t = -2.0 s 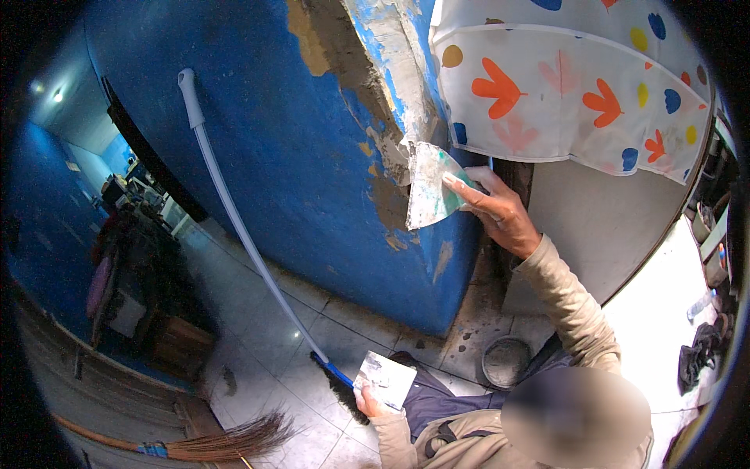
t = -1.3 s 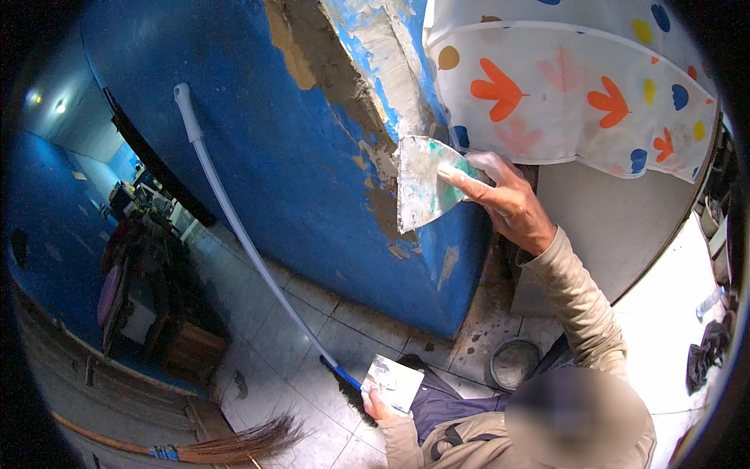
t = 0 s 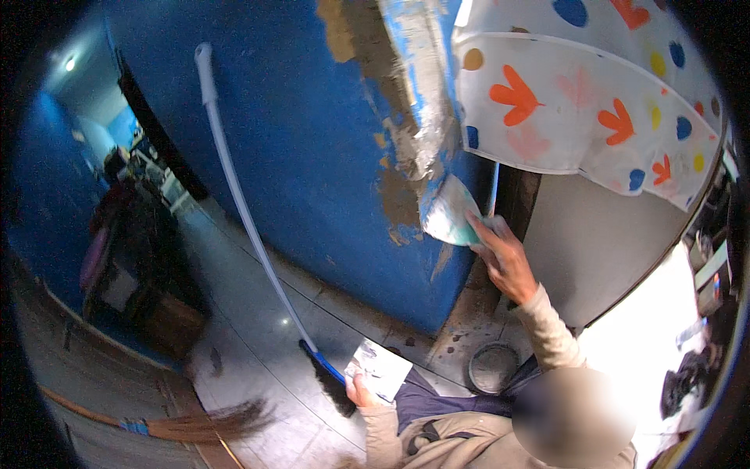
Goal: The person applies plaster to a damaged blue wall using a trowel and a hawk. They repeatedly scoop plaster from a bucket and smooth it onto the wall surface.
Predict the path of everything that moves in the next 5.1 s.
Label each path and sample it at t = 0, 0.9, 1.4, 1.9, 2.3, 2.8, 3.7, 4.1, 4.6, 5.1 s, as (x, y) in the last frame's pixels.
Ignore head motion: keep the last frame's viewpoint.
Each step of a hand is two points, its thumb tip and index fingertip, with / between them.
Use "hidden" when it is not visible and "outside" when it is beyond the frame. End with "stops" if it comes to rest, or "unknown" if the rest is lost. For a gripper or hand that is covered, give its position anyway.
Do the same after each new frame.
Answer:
putty knife with green-stained blade: (457, 216) (431, 223) (459, 209) (458, 177) (470, 170) (469, 159) (430, 345) (464, 317) (464, 311) (455, 147)
square metal plaster scraper (hawk): (377, 371) (381, 370) (378, 371) (379, 372) (380, 373) (380, 372) (387, 349) (395, 351) (397, 355) (406, 355)
left hand: (357, 371)/(357, 357) (359, 372)/(359, 361) (357, 373)/(358, 362) (356, 373)/(358, 364) (357, 373)/(358, 363) (358, 373)/(359, 363) (367, 350)/(372, 337) (369, 342)/(373, 328) (376, 344)/(379, 330) (382, 349)/(386, 336)
right hand: (482, 251)/(471, 215) (473, 259)/(445, 225) (495, 230)/(470, 208) (504, 191)/(470, 173) (508, 192)/(483, 166) (510, 180)/(482, 156) (464, 355)/(444, 334) (500, 334)/(476, 312) (508, 324)/(475, 306) (501, 162)/(475, 129)

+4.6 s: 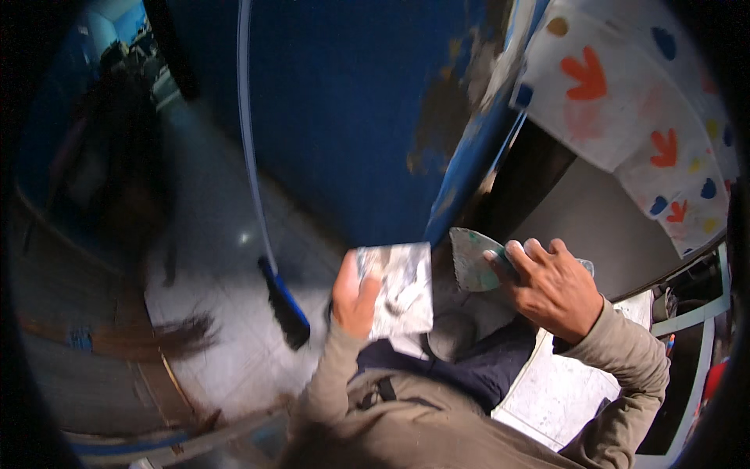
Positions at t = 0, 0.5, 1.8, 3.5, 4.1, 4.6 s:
putty knife with green-stained blade: (480, 259) (541, 88) (631, 150) (601, 296) (586, 289) (538, 204)
square metal plaster scraper (hawk): (395, 290) (396, 293) (392, 294) (517, 283) (474, 286) (407, 301)
left hand: (375, 272)/(380, 256) (372, 280)/(379, 266) (368, 282)/(375, 269) (510, 266)/(508, 239) (466, 264)/(473, 249) (392, 289)/(402, 273)
right hand: (521, 286)/(494, 257) (572, 124)/(573, 81) (621, 184)/(657, 160) (607, 278)/(607, 286) (579, 299)/(579, 286) (553, 232)/(569, 204)

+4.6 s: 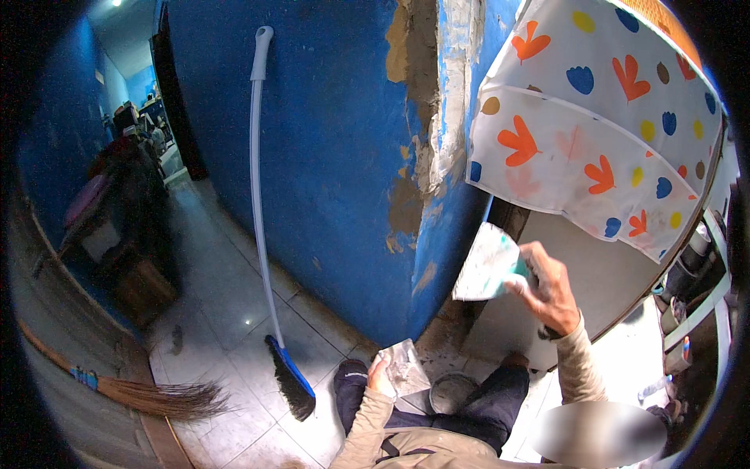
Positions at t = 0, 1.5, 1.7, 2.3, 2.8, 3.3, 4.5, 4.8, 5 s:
putty knife with green-stained blade: (492, 265) (490, 94) (475, 79) (476, 96) (490, 94) (457, 50) (457, 122) (482, 25) (499, 180)
square metal plaster scraper (hawk): (403, 368) (409, 391) (410, 391) (408, 391) (407, 392) (406, 392) (407, 394) (406, 387) (399, 368)
left hand: (388, 359)/(398, 344) (392, 383)/(400, 380) (392, 383)/(400, 380) (391, 381)/(399, 379) (392, 384)/(398, 382) (390, 383)/(395, 381) (391, 385)/(396, 383) (387, 376)/(395, 370) (383, 363)/(387, 352)
right hand: (508, 285)/(521, 258) (517, 102)/(521, 89) (506, 86)/(506, 71) (506, 104)/(507, 84) (522, 97)/(517, 74) (521, 68)/(487, 54) (487, 124)/(491, 110) (549, 74)/(506, 50) (536, 197)/(523, 166)

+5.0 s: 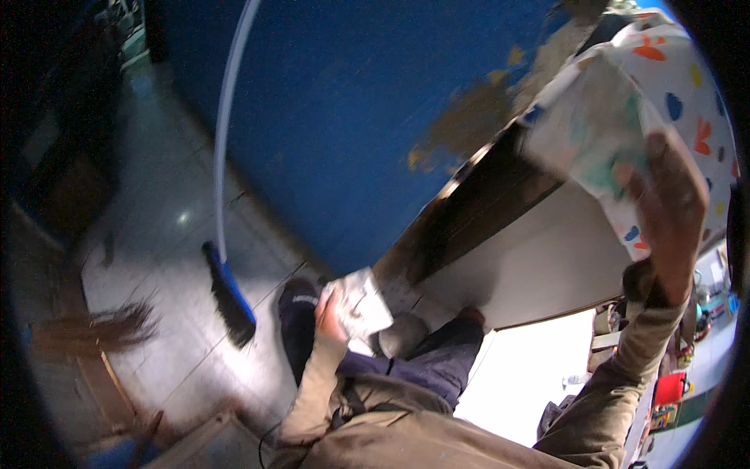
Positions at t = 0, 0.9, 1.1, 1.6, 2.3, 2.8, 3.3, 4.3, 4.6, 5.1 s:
putty knife with green-stained blade: (592, 136) (470, 250) (559, 184) (566, 86) (580, 56) (630, 14) (533, 175) (539, 167) (547, 97) (550, 82)
left hand: (341, 296)/(346, 283) (346, 286)/(346, 279) (339, 284)/(341, 282) (345, 288)/(344, 277) (343, 289)/(342, 291) (344, 288)/(347, 294) (338, 291)/(340, 291) (338, 271)/(342, 255) (337, 284)/(342, 268) (330, 283)/(335, 274)
right hand: (623, 177)/(630, 141) (499, 262)/(505, 244) (585, 209)/(593, 191) (604, 110)/(607, 101) (622, 83)/(618, 71) (669, 83)/(659, 37) (565, 227)/(563, 150) (562, 228)/(570, 181) (570, 172)/(572, 109) (579, 167)/(582, 92)

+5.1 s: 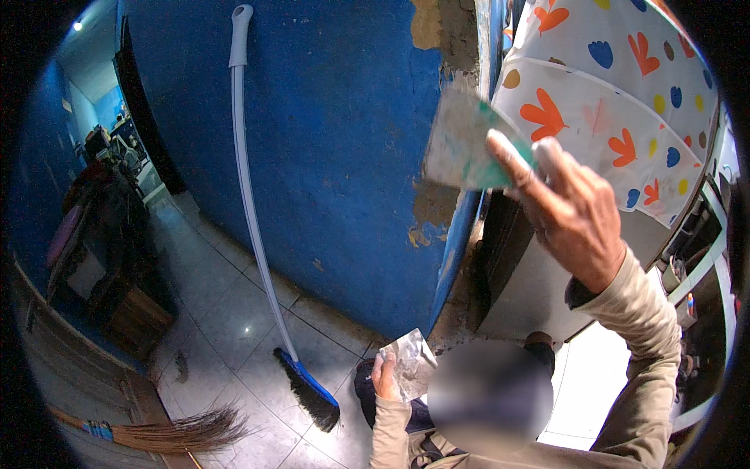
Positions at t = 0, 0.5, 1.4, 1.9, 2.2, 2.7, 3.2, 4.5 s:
putty knife with green-stained blade: (475, 145) (460, 224) (471, 154) (477, 242) (498, 146) (502, 167) (501, 181) (502, 293)
square metal plaster scraper (hawk): (409, 365) (407, 365) (407, 367) (403, 372) (403, 374) (396, 377) (398, 377) (417, 333)
left hand: (390, 355)/(394, 346) (388, 357)/(393, 348) (387, 358)/(388, 348) (382, 362)/(386, 352) (382, 361)/(388, 354) (385, 367)/(390, 359) (393, 370)/(395, 363) (390, 332)/(391, 321)
right hand: (532, 194)/(497, 142) (512, 244)/(471, 207) (523, 204)/(490, 157) (518, 267)/(494, 227) (522, 182)/(515, 139) (520, 205)/(515, 164) (514, 223)/(514, 177) (523, 324)/(509, 297)

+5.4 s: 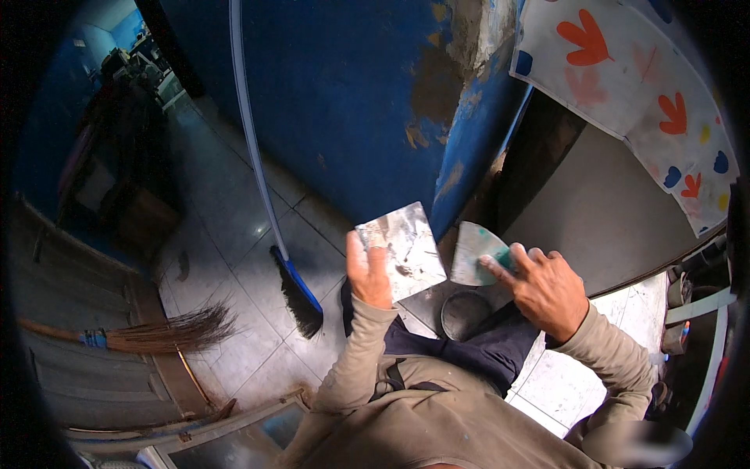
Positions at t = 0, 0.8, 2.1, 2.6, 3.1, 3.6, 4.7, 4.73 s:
putty knife with green-stained blade: (483, 256) (614, 59) (641, 15) hidden hidden hidden hidden hidden
square metal plaster scraper (hawk): (402, 251) (392, 274) (379, 144) (362, 151) (321, 188) (240, 85) outside outside
left hand: (379, 241)/(378, 231) (372, 262)/(375, 252) (340, 133)/(360, 108) (311, 133)/(330, 117) (201, 151)/(258, 126) (190, 73)/(242, 67) outside outside
right hand: (518, 283)/(489, 256) (636, 109)/(601, 82) unknown

